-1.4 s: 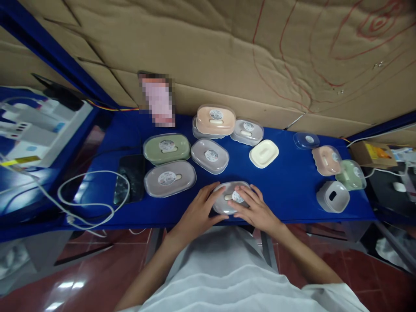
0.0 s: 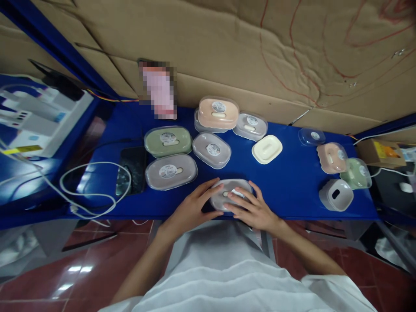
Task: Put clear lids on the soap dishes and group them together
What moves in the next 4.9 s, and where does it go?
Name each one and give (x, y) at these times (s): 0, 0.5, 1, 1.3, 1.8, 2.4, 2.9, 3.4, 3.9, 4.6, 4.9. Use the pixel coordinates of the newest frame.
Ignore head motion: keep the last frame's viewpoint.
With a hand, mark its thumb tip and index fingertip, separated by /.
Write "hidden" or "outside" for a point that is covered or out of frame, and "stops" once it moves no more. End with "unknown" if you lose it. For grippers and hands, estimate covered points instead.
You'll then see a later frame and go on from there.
grey soap dish with clear lid: (231, 195) (237, 192) (238, 189) (251, 169) (250, 154) stops
cream soap dish base: (267, 149) (283, 145) (284, 144) (284, 144) (287, 168) (227, 195) hidden hidden hidden hidden hidden
grey slotted soap dish body: (337, 195) (337, 195) (337, 195) (337, 195) (337, 195) (314, 186) (233, 196) (231, 189) (229, 187) (237, 191) (233, 192)
clear lid with sticker: (312, 136) (312, 136) (312, 136) (312, 136) (312, 136) (312, 136) (312, 136) (312, 136) (312, 136) (267, 185) (234, 189)
left hand: (220, 211)/(224, 185) (227, 208)/(231, 181) (230, 205)/(234, 177) (227, 199)/(232, 177) (231, 202)/(242, 189) (218, 207)/(229, 195) (218, 208)/(231, 191) (220, 202)/(228, 188) (219, 201)/(227, 187) (225, 204)/(232, 184) (224, 206)/(227, 182)
right hand: (236, 211)/(225, 205) (272, 178)/(272, 159) (241, 205)/(236, 188) (255, 182)/(255, 165) (277, 184)/(280, 176) (302, 193)/(308, 184) (242, 210)/(235, 201) (233, 204)/(228, 195) (297, 139)/(307, 131) (262, 198)/(266, 178) (232, 208)/(229, 191)

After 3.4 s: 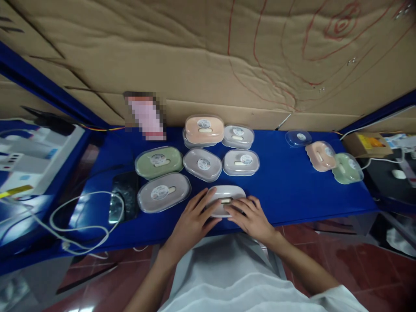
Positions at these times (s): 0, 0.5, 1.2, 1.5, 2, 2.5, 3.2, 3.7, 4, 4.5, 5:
grey slotted soap dish body: (226, 201) (224, 200) (232, 203) (229, 204) (233, 205) stops
clear lid with sticker: (299, 138) (298, 138) (261, 191) (229, 201) (234, 202) stops
peach soap dish with clear lid: (321, 155) (321, 155) (321, 155) (321, 155) (321, 155) (321, 155) (321, 155) (264, 139) (262, 141) (261, 145) (262, 146)
green soap dish with clear lid: (347, 168) (347, 168) (347, 168) (347, 168) (347, 168) (347, 168) (292, 156) stops
grey soap dish with clear lid: (164, 192) (164, 192) (164, 192) (164, 192) (164, 192) (164, 192) (194, 189) stops
left hand: (217, 217)/(222, 201) (215, 216)/(221, 200) (222, 218)/(225, 196) (222, 220)/(220, 196) (223, 221)/(224, 198) (204, 223)/(200, 209) (196, 209)/(193, 193) (200, 165)/(199, 147) (197, 167)/(200, 156) (203, 170)/(205, 151) (201, 161)/(202, 153)
right hand: (230, 216)/(224, 208) (284, 143)/(293, 134) (258, 206)/(259, 186) (229, 220)/(224, 203) (237, 220)/(234, 206) (278, 192)/(287, 176) (286, 161)/(290, 150) (258, 148)/(251, 141) (258, 151)/(259, 138) (261, 151)/(261, 139) (242, 178)/(237, 159)

